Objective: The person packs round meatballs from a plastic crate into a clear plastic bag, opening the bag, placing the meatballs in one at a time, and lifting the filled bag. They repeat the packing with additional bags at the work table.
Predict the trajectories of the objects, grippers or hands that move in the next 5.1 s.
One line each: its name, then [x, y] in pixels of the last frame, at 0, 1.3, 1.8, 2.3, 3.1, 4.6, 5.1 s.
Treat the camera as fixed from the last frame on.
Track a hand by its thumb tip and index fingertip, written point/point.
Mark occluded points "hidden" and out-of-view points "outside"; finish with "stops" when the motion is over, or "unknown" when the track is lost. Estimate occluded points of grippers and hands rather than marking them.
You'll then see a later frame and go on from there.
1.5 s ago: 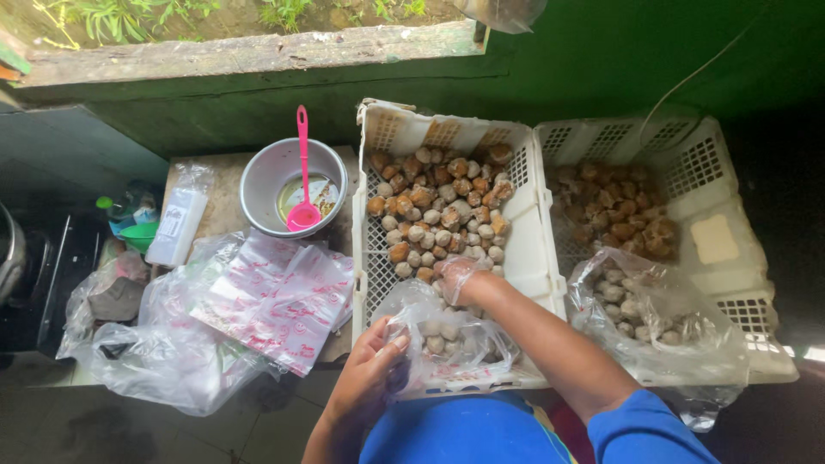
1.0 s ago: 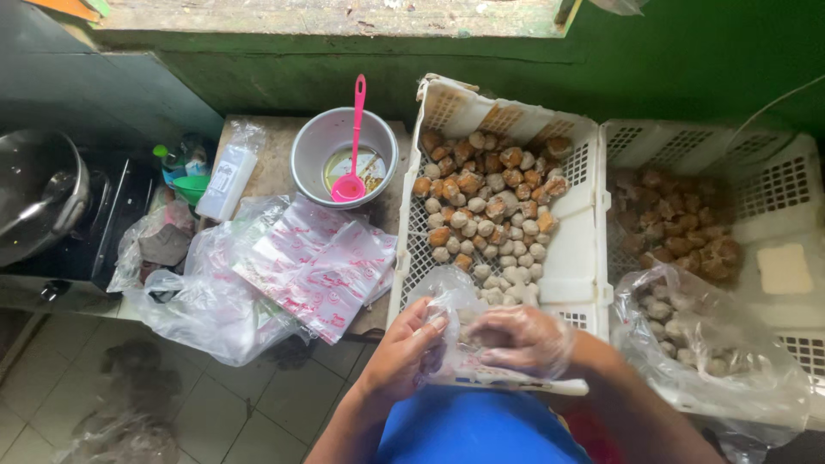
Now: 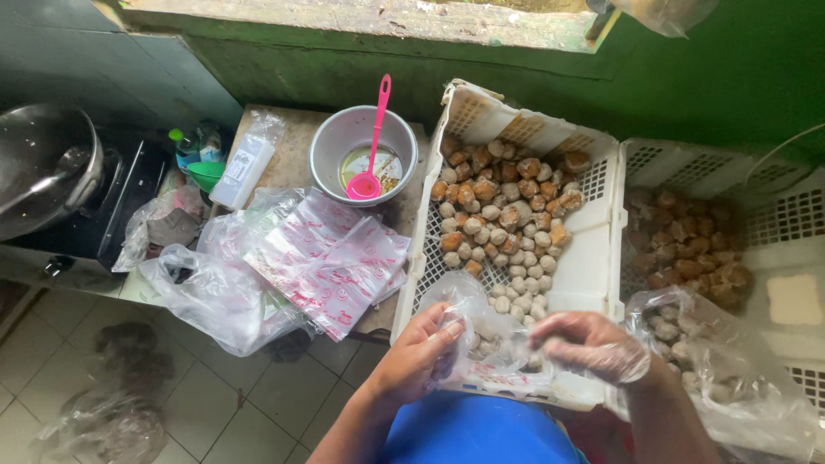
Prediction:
left hand: [457, 327]/[468, 320] [453, 324]/[456, 329] stops
right hand: [542, 337]/[523, 325] [528, 282]/[523, 274] [519, 293]/[509, 272] [564, 269]/[559, 262] [537, 291]/[531, 284] [522, 351]/[509, 336] [515, 290]/[516, 281]

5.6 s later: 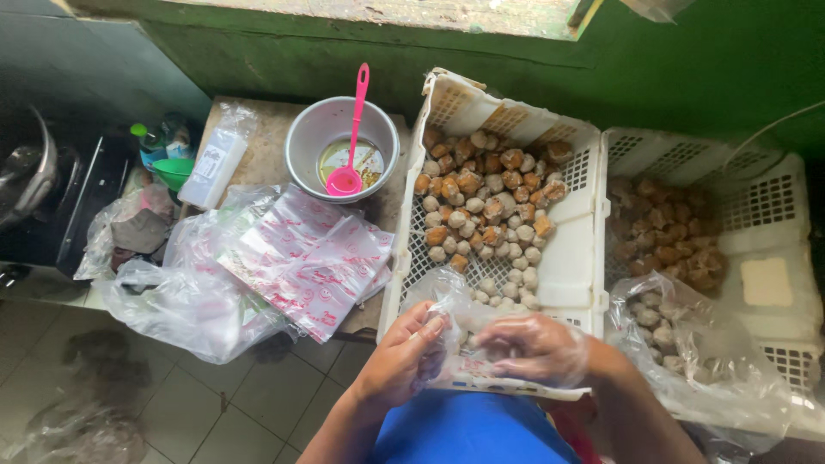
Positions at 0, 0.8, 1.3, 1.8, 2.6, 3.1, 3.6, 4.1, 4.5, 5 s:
left hand: [438, 322]/[445, 326] [429, 317]/[439, 320] [429, 312]/[438, 314] [426, 319]/[435, 321] [416, 317]/[424, 321] [417, 319]/[427, 317] [419, 321]/[431, 315] [435, 310]/[444, 312] [432, 333]/[444, 334] [406, 324]/[420, 318]
right hand: [503, 363]/[489, 347] [520, 282]/[521, 280] [498, 266]/[496, 257] [517, 311]/[497, 299] [518, 291]/[514, 292] [476, 327]/[463, 315] [512, 291]/[501, 283] [512, 315]/[506, 320] [500, 325]/[495, 314] [498, 278]/[496, 268]

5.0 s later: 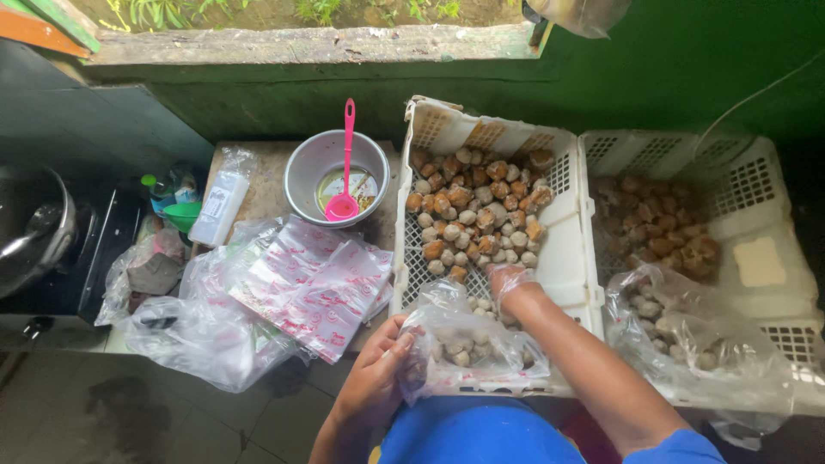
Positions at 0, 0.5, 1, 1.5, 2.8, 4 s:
right hand: [499, 287]/[496, 277] [512, 335]/[496, 329] [463, 245]/[468, 226] [475, 243]/[477, 229] [506, 256]/[491, 261] [508, 304]/[494, 299]

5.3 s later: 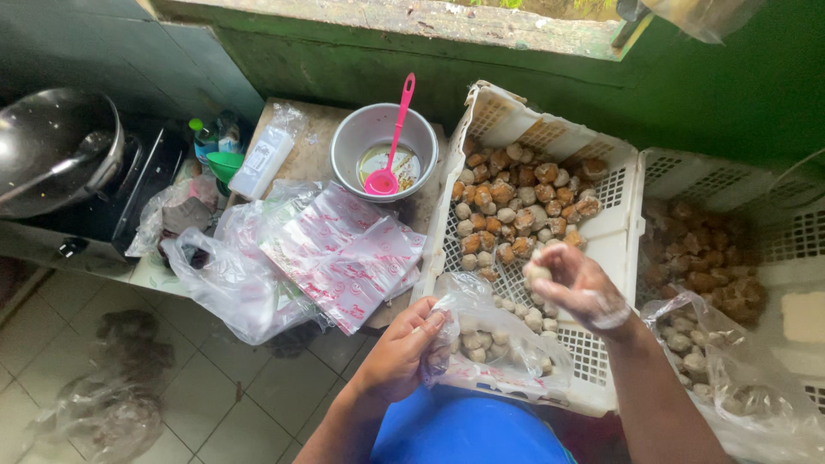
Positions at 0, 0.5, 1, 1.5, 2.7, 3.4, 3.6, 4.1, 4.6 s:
clear plastic bag of meatballs: [496, 336] [497, 337] [492, 339] [492, 335] [496, 339] [495, 341] [494, 339] [479, 337] [495, 341]
right hand: [527, 290]/[524, 275] [510, 265]/[502, 253] [528, 322]/[511, 306] [497, 275]/[491, 259] [532, 284]/[527, 277] [540, 278]/[539, 271] [531, 312]/[527, 298] [507, 372]/[493, 354] [547, 286]/[544, 284]

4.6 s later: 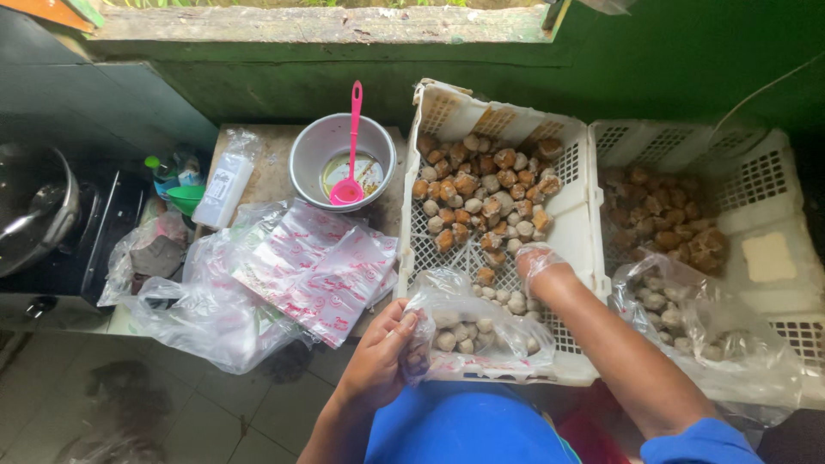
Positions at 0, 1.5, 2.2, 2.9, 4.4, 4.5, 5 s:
right hand: [523, 268]/[520, 266] [514, 260]/[511, 254] [537, 273]/[532, 262] [503, 351]/[494, 341] [521, 281]/[519, 281] [518, 280]/[522, 284] [510, 309]/[497, 292]

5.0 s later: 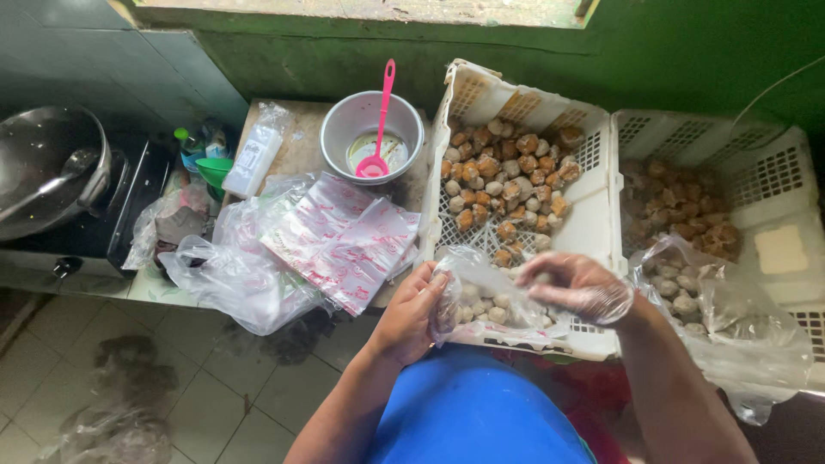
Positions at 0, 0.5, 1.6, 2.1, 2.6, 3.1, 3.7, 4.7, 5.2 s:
clear plastic bag of meatballs: [492, 300] [491, 303] [491, 301] [493, 301] [492, 300] [489, 299] [489, 298] [490, 298] [466, 296]
left hand: [444, 276]/[455, 275] [429, 275]/[439, 271] [438, 280]/[447, 281] [434, 282]/[443, 282] [431, 281]/[442, 280] [427, 286]/[436, 286] [428, 287]/[438, 290] [432, 283]/[442, 283] [436, 277]/[444, 274]
right hand: [528, 287]/[516, 272] [550, 257]/[546, 261] [571, 279]/[564, 257] [537, 264]/[534, 260] [538, 258]/[538, 254] [512, 271]/[501, 261] [540, 260]/[530, 260] [523, 275]/[519, 271] [491, 310]/[477, 288]

